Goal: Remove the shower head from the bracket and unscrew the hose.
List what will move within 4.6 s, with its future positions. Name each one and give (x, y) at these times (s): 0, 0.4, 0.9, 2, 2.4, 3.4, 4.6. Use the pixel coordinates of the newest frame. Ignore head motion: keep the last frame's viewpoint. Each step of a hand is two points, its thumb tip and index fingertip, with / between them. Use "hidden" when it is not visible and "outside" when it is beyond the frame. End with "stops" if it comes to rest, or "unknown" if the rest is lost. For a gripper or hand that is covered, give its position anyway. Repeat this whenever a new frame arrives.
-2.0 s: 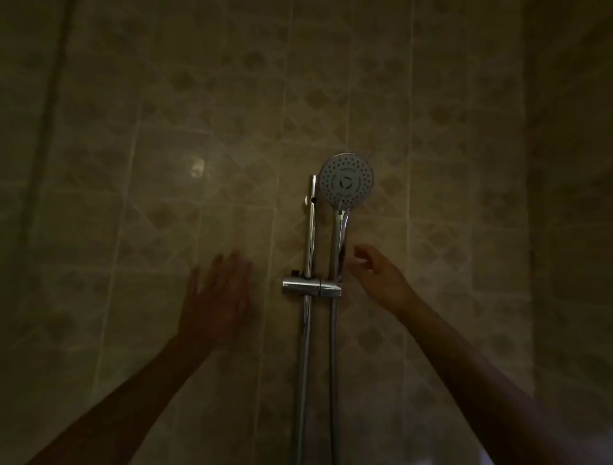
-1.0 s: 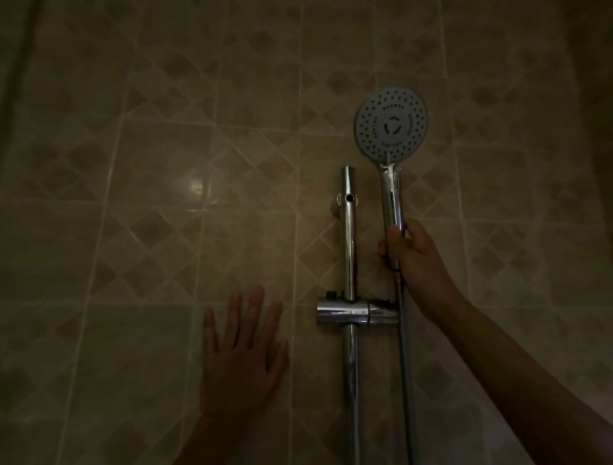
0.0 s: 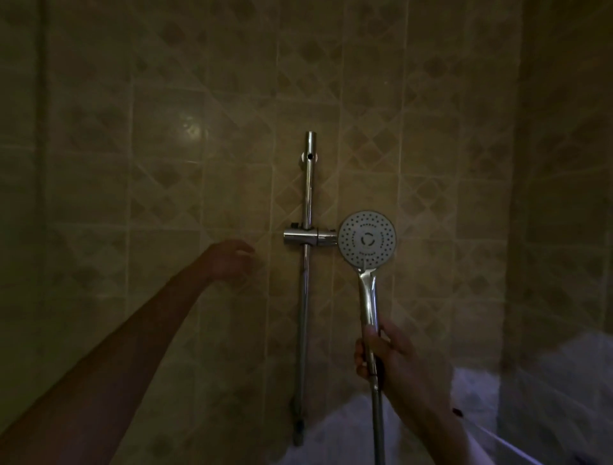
chrome handheld shower head: (367, 264) (332, 392) outside outside outside outside outside
flexible metal shower hose: (377, 424) outside outside outside outside outside outside
left hand: (248, 259)/(252, 251) (295, 426)/(307, 433) outside outside outside outside outside
right hand: (364, 329)/(357, 333) outside outside outside outside outside outside

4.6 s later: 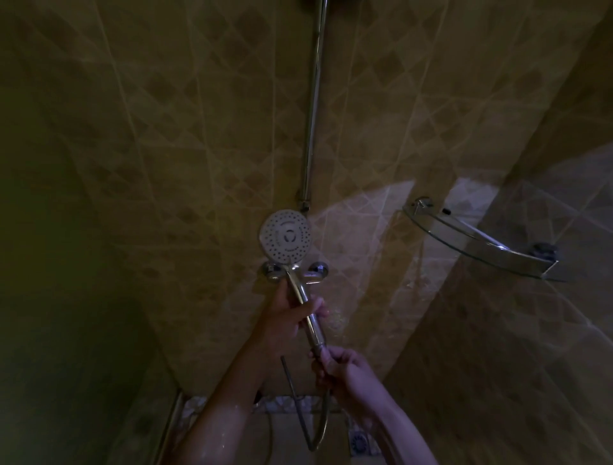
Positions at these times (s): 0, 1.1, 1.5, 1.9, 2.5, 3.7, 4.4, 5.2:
chrome handheld shower head: (289, 263) (277, 259) (281, 262) (292, 258) (298, 254) (282, 246) (288, 245) (278, 247)
flexible metal shower hose: (321, 433) (310, 428) (305, 427) (311, 433) (316, 420) (313, 417) (316, 416) (321, 392)
left hand: (320, 303)/(313, 282) (310, 312)/(307, 276) (315, 293)/(299, 276) (310, 305)/(310, 286) (315, 308)/(317, 275) (321, 286)/(301, 268) (320, 288)/(301, 272) (316, 288)/(303, 267)
right hand: (311, 354)/(308, 364) (303, 349)/(292, 355) (294, 352)/(286, 359) (308, 353)/(298, 357) (311, 346)/(301, 351) (305, 332)/(299, 338) (309, 330)/(301, 337) (311, 330)/(303, 337)

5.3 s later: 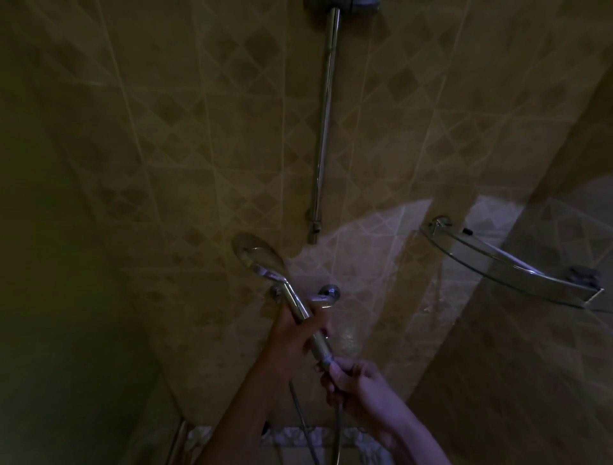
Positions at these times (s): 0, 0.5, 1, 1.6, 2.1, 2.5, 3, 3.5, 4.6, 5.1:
chrome handheld shower head: (282, 278) (290, 270) (283, 273) (315, 270) (318, 287) (325, 287) (328, 299) (310, 309) (297, 300) (280, 263)
flexible metal shower hose: (338, 441) (338, 425) (337, 425) (337, 445) outside outside outside outside outside outside
left hand: (331, 316)/(323, 307) (327, 316)/(322, 293) (330, 307)/(317, 294) (337, 328)/(328, 297) (349, 337)/(340, 299) (357, 356)/(343, 306) (367, 368)/(360, 336) (364, 370)/(349, 344) (335, 353)/(325, 345) (309, 311)/(301, 291)
right hand: (322, 370)/(315, 376) (321, 363)/(315, 369) (319, 364)/(316, 371) (328, 366)/(320, 373) (339, 382)/(333, 389) (352, 390)/(342, 395) (360, 412)/(349, 415) (357, 417)/(344, 423) (366, 407)/(352, 413) (382, 338)/(371, 335)

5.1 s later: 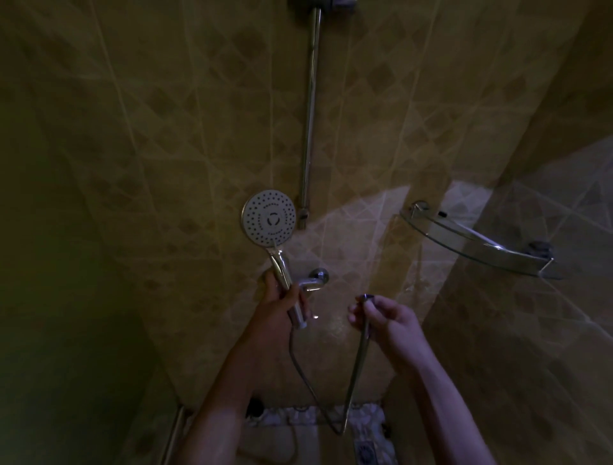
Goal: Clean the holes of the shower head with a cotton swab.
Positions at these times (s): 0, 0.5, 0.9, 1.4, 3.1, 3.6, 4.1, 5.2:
chrome handheld shower head: (273, 244) (277, 176) (265, 127) (269, 101) (356, 227) (369, 245) (380, 261) (393, 389)
flexible metal shower hose: (348, 407) (353, 285) (366, 191) (344, 149) (346, 228) stops
small white toothbrush: (470, 229) (470, 229) (470, 229) (470, 229) (470, 229) (470, 229) (469, 206) (430, 373)
left hand: (300, 286)/(293, 269) (289, 225)/(290, 213) (281, 180)/(282, 163) (285, 157)/(286, 142) (367, 268)/(364, 257) unknown
right hand: (365, 306)/(355, 305) (384, 156)/(372, 161) (385, 11)/(373, 22) outside (505, 207)/(496, 216) unknown

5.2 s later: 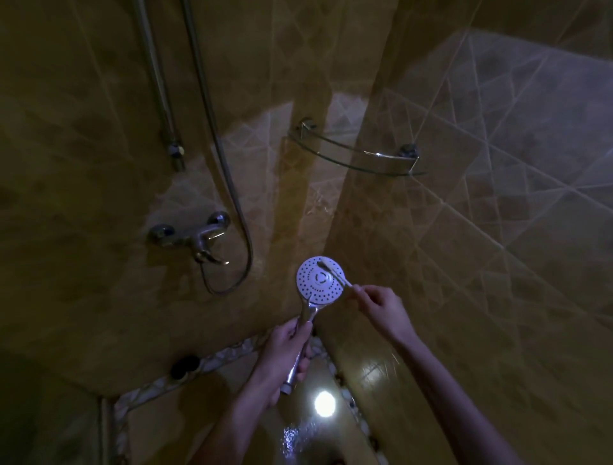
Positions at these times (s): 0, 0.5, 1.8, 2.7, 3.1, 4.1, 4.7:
chrome handheld shower head: (312, 304) (323, 299) (323, 287) (318, 285) (319, 284) (324, 284) (319, 287)
small white toothbrush: (340, 279) (344, 271) (334, 275) (334, 262) (334, 262) (351, 251) (345, 282)
left hand: (311, 325)/(310, 337) (325, 319)/(324, 330) (322, 305)/(324, 316) (316, 302)/(318, 312) stops
right hand: (354, 287)/(351, 301) (356, 269)/(358, 277) (344, 273)/(368, 289) (344, 257)/(360, 272) (346, 260)/(356, 275) (360, 253)/(366, 272) (358, 281)/(359, 292)

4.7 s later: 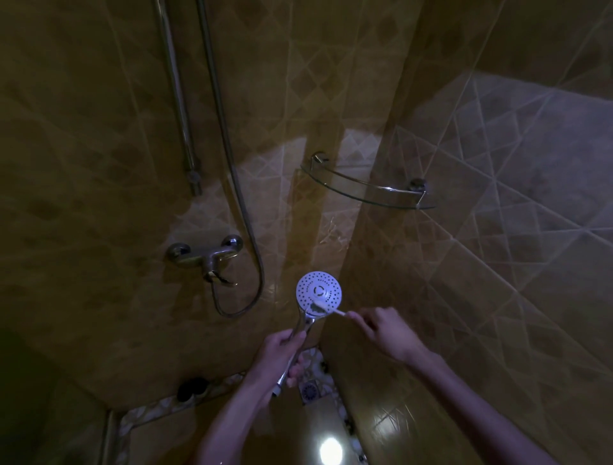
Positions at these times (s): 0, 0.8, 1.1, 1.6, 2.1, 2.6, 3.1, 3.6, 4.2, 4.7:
chrome handheld shower head: (310, 315) (317, 313) (314, 314) (321, 314) (320, 308) (320, 313) (322, 316) (319, 328) (318, 339) (317, 335)
small white toothbrush: (339, 313) (354, 295) (352, 304) (363, 294) (358, 290) (355, 316) (338, 319) (331, 319) (345, 297) (331, 314)
left hand: (307, 333)/(306, 343) (311, 333)/(313, 340) (309, 334)/(308, 345) (315, 333)/(318, 340) (316, 328)/(317, 336) (314, 332)/(316, 342) (316, 337)/(318, 346) (314, 345)/(312, 359) (313, 359)/(313, 369) (313, 352)/(313, 365)
right hand: (352, 313)/(354, 325) (361, 299)/(362, 320) (363, 311)/(367, 327) (372, 298)/(372, 317) (367, 296)/(364, 313) (366, 324)/(360, 335) (351, 322)/(358, 333) (340, 314)/(357, 325) (356, 296)/(368, 310) (339, 310)/(357, 325)

